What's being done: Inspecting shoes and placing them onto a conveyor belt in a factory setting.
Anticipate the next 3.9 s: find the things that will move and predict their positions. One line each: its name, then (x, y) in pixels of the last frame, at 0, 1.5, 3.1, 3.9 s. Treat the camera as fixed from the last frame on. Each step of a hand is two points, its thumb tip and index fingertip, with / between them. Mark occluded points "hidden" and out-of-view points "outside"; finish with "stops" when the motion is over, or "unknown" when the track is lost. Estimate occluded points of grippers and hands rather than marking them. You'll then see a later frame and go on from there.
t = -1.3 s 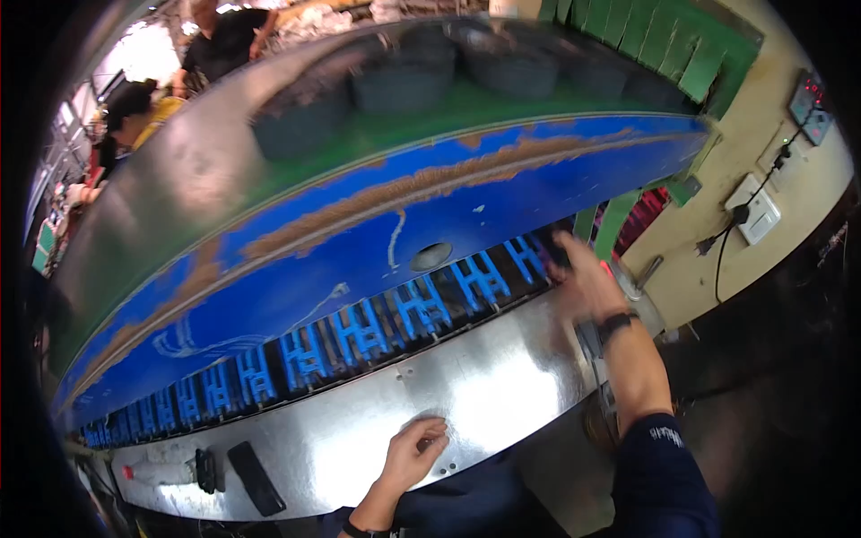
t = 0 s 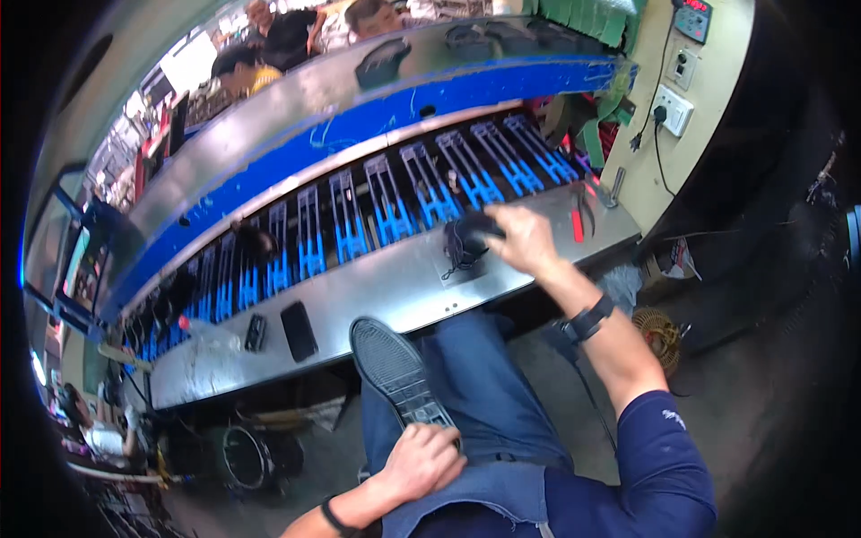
black leather lace-up shoe upper: (471, 237) (442, 441) (448, 448) (468, 426)
black rubber shoe sole: (397, 377) (410, 411) (420, 422) (454, 383)
left hand: (460, 455)/(441, 452) (336, 403)/(402, 383) (360, 437)/(408, 392) (454, 428)/(421, 377)
right hand: (493, 244)/(494, 215) (462, 420)/(438, 420) (465, 423)/(440, 425) (491, 406)/(459, 412)

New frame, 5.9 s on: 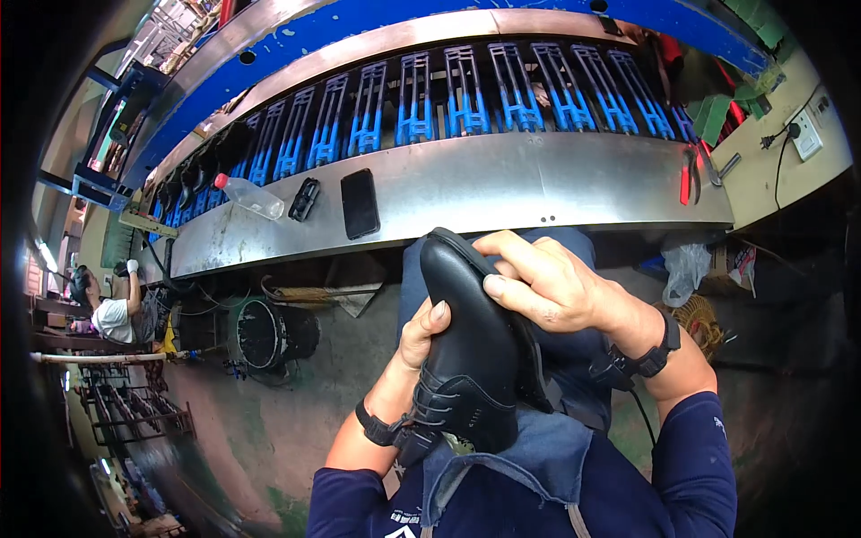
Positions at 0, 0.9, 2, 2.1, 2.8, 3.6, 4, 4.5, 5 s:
black leather lace-up shoe upper: (467, 350) (470, 349) (508, 254) (508, 254) (508, 240) (526, 286) (556, 292) (576, 304) (544, 298)
black rubber shoe sole: (527, 343) (501, 300) (521, 307) (519, 295) (509, 257) (529, 318) (557, 330) (532, 304) (498, 285)
left hand: (438, 305)/(486, 283) (435, 295)/(477, 295) (519, 320)/(504, 282) (515, 311)/(498, 272) (509, 275)/(493, 248) (526, 303)/(539, 267) (541, 381)/(526, 286) (539, 324)/(501, 211) (552, 316)/(476, 246)
right hand: (490, 289)/(475, 250) (511, 372)/(523, 314) (524, 270)/(525, 227) (533, 265)/(530, 225) (519, 271)/(525, 238) (545, 305)/(515, 290) (576, 305)/(552, 285) (629, 327)/(572, 297) (599, 337)/(551, 288)

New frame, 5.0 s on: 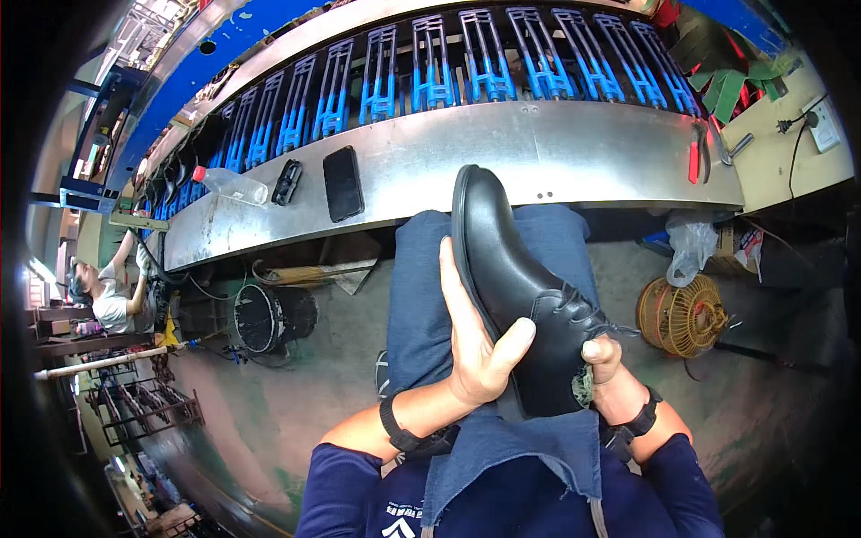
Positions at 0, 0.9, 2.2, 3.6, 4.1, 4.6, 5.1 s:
black leather lace-up shoe upper: (525, 296) (496, 269) (484, 291) (569, 338) (592, 348) (593, 351) (552, 336)
black rubber shoe sole: (471, 282) (525, 231) (518, 275) (546, 306) (587, 319) (597, 361) (562, 349)
left hand: (530, 323)/(446, 238) (498, 301)/(473, 250) (432, 261)/(474, 256) (520, 356)/(551, 354) (504, 375)/(564, 322) (510, 388)/(527, 314) (477, 342)/(510, 310)
right hand: (585, 345)/(535, 280) (515, 296)/(530, 241) (581, 309)/(566, 266) (595, 348)/(582, 325) (625, 310)/(591, 299) (639, 283)/(616, 276) (604, 273)/(589, 255)

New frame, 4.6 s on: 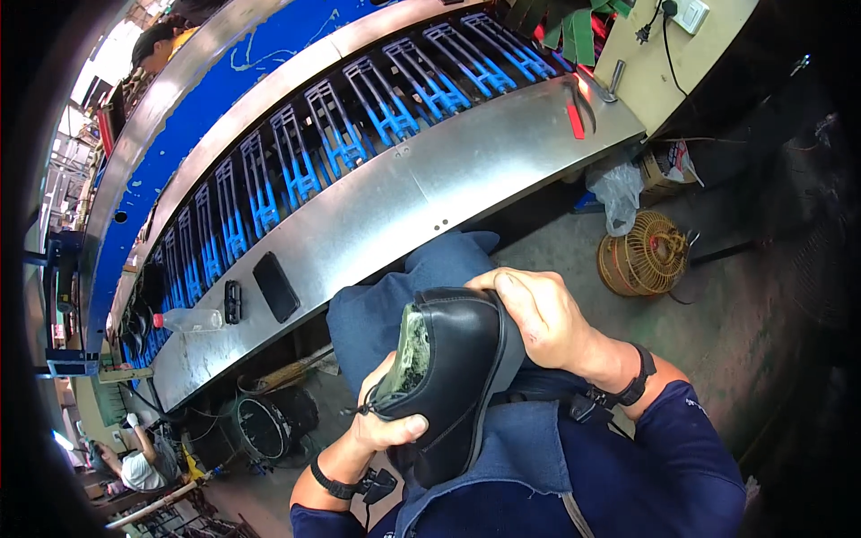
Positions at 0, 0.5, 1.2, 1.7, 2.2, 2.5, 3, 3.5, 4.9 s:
black leather lace-up shoe upper: (444, 377) (424, 370) (406, 261) (315, 166) (274, 121) (274, 121) hidden hidden hidden
black rubber shoe sole: (498, 370) (474, 368) (486, 289) hidden hidden hidden hidden hidden hidden
black leather lace-up shoe upper: hidden hidden hidden hidden (541, 63) (501, 118) (446, 150) (454, 134) (513, 356)
black rubber shoe sole: hidden hidden hidden hidden outside outside outside (405, 297) (354, 367)
left hand: (423, 422)/(429, 350) (395, 391)/(429, 348) (420, 336)/(412, 282) (254, 162)/(256, 171) (334, 181)/(326, 152) (486, 39)/(503, 3) outside (454, 377)/(457, 363) (257, 339)/(296, 303)
right hand: (499, 286)/(480, 287) (471, 289)/(458, 277) (484, 225)/(456, 236) (533, 49)/(543, 45) (532, 54)/(537, 57) (529, 144)/(536, 132) (499, 177)/(508, 147) outside (537, 304)/(508, 278)

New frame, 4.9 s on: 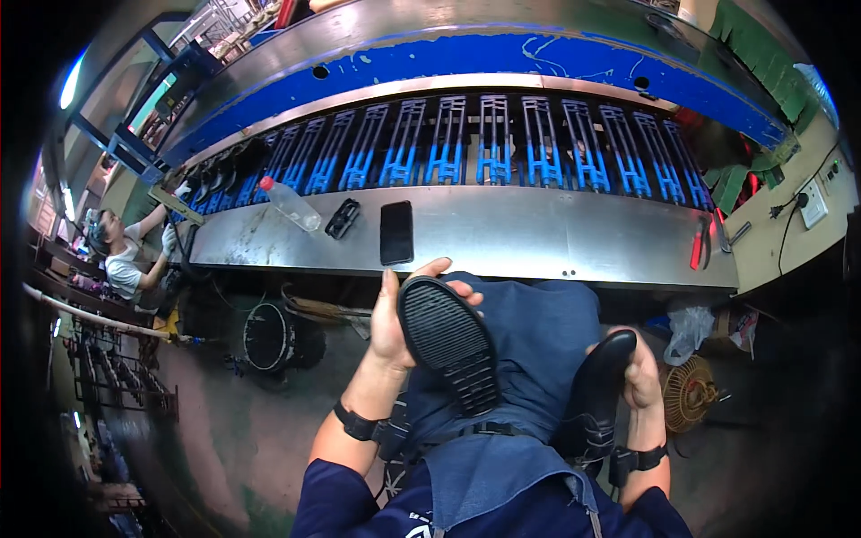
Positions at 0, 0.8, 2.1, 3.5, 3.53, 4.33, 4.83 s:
black leather lace-up shoe upper: (596, 397) (550, 404) (559, 401) (606, 378) (605, 377) (493, 345) (536, 362)
black rubber shoe sole: (451, 343) (525, 357) (536, 361) (604, 309) (602, 308) (527, 297) (571, 347)
left hand: (386, 268)/(450, 262) (495, 334)/(557, 330) (522, 350)/(570, 337) (596, 366)/(596, 296) (595, 366)/(595, 296) (479, 305)/(500, 290) (511, 319)/(544, 318)
right hand: (625, 369)/(605, 342) (575, 396)/(538, 373) (582, 390)/(543, 371) (618, 337)/(570, 351) (617, 337)/(568, 350) (534, 354)/(555, 351) (548, 355)/(548, 281)

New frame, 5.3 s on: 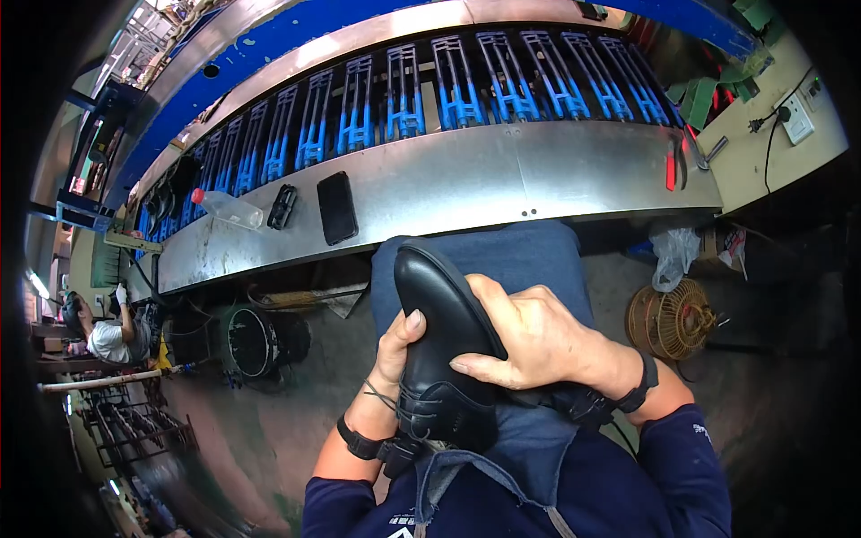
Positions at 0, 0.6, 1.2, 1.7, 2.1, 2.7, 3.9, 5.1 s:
black leather lace-up shoe upper: (444, 350) (464, 329) (474, 266) (484, 243) (485, 244) (506, 255) (565, 345) (537, 321)
black rubber shoe sole: (478, 309) (504, 300) (485, 332) (490, 277) (488, 269) (493, 281) (534, 362) (503, 333)
left hand: (417, 312)/(457, 294) (432, 256)/(470, 263) (487, 331)/(471, 286) (495, 292)/(477, 261) (489, 285)/(472, 260) (508, 300)/(497, 252) (514, 349)/(555, 304) (525, 335)/(514, 372)
right hand: (463, 363)/(473, 284) (516, 382)/(498, 350) (463, 281)/(461, 241) (507, 292)/(504, 252) (498, 279)/(504, 248) (517, 269)/(496, 238) (568, 342)/(560, 302) (571, 337)/(558, 299)

